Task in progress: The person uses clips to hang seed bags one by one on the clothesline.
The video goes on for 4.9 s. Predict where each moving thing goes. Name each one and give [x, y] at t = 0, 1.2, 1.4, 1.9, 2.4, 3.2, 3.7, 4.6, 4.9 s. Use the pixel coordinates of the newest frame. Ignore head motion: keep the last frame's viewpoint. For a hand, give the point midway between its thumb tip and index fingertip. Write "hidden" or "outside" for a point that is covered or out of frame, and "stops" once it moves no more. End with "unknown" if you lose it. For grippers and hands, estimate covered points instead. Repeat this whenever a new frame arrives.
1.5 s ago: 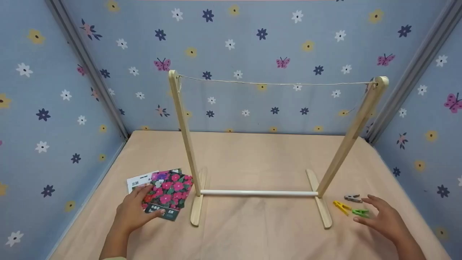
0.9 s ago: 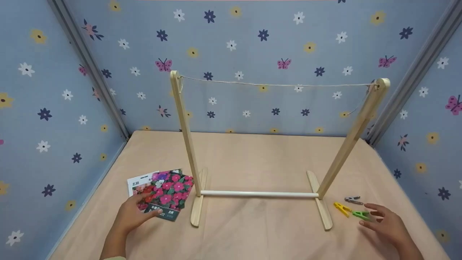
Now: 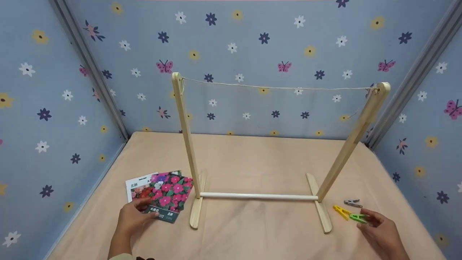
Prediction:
pink flower seed packet: [170, 197] [167, 190] [167, 189] [165, 188] [162, 187] [155, 188] [157, 186] [163, 178] [169, 178]
green clothespin: [358, 218] [359, 217] [361, 217] [362, 214] [359, 212] [357, 206] [356, 203] [352, 198] [350, 197]
left hand: [150, 202] [146, 200] [143, 200] [141, 201] [139, 200] [135, 202] [135, 199] [144, 191] [150, 190]
right hand: [352, 213] [355, 214] [356, 213] [359, 211] [356, 209] [355, 203] [355, 200] [352, 196] [351, 194]

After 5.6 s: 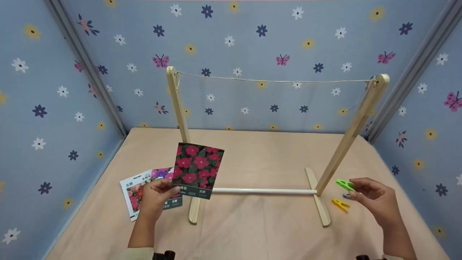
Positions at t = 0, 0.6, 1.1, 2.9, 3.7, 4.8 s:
pink flower seed packet: [196, 170] [225, 170] [244, 168] [292, 134] [309, 124] [320, 117]
green clothespin: [345, 186] [345, 179] [347, 174] [370, 109] [369, 79] [358, 76]
left hand: [173, 182] [198, 179] [216, 176] [258, 148] [274, 139] [286, 135]
right hand: [346, 183] [345, 178] [346, 172] [375, 104] [377, 70] [362, 65]

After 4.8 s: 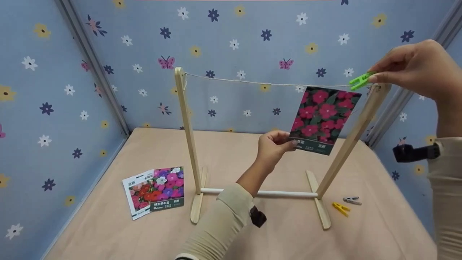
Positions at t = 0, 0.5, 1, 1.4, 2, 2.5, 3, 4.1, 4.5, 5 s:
pink flower seed packet: [323, 121] [330, 121] [334, 123] stops
green clothespin: [361, 81] [356, 86] [350, 90] stops
left hand: [289, 137] [295, 139] [300, 141] [300, 141] [300, 142] [299, 142] [293, 143] [277, 170] [268, 175] [254, 185]
right hand: [366, 70] [361, 75] [353, 80] [350, 81] [348, 81] [356, 77] [368, 86] [353, 150] [348, 162] [339, 176]

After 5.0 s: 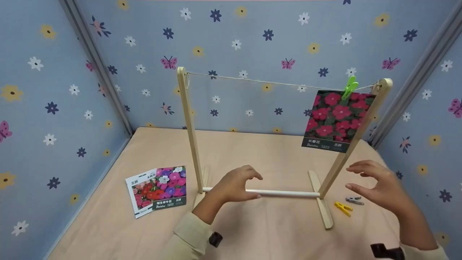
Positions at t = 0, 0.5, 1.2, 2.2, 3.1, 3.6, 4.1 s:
left hand: [255, 184] [234, 193] [192, 196] [154, 195] stops
right hand: [341, 175] [338, 188] [336, 202] [344, 205] stops

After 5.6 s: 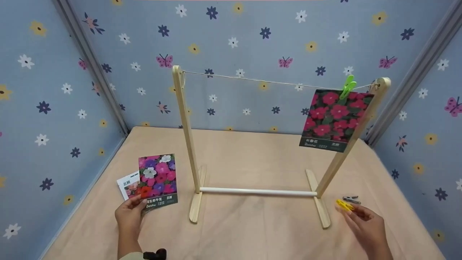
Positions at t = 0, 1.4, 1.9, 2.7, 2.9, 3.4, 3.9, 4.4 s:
purple and pink petunia seed packet: [158, 181] [157, 173] [161, 169] [189, 170] [196, 171] [207, 170] [219, 168] [233, 166]
yellow clothespin: [345, 206] [344, 198] [341, 198] [335, 192] [334, 191] [331, 187] [326, 181] [323, 172]
left hand: [141, 193] [140, 186] [144, 182] [168, 180] [173, 180] [183, 179] [194, 177] [206, 174]
right hand: [343, 203] [343, 197] [341, 196] [336, 190] [334, 189] [331, 185] [327, 179] [325, 170]

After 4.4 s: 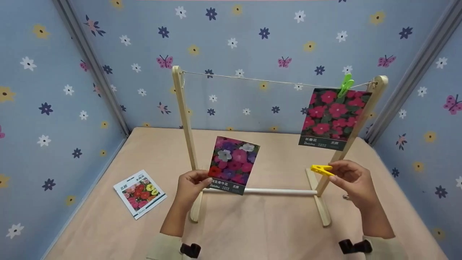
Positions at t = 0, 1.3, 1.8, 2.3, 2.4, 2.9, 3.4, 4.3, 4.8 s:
purple and pink petunia seed packet: [233, 165] [255, 142] [262, 131] [267, 124] [268, 123] [270, 119] [273, 119] stops
yellow clothespin: [323, 170] [320, 139] [316, 121] [314, 108] [313, 104] [311, 84] [304, 79] [296, 85] [295, 88]
left hand: [206, 173] [229, 151] [234, 142] [238, 136] [239, 135] [242, 132] [245, 131] stops
right hand: [324, 168] [325, 135] [322, 117] [321, 102] [321, 98] [318, 77] [310, 71] [300, 78] [296, 82]

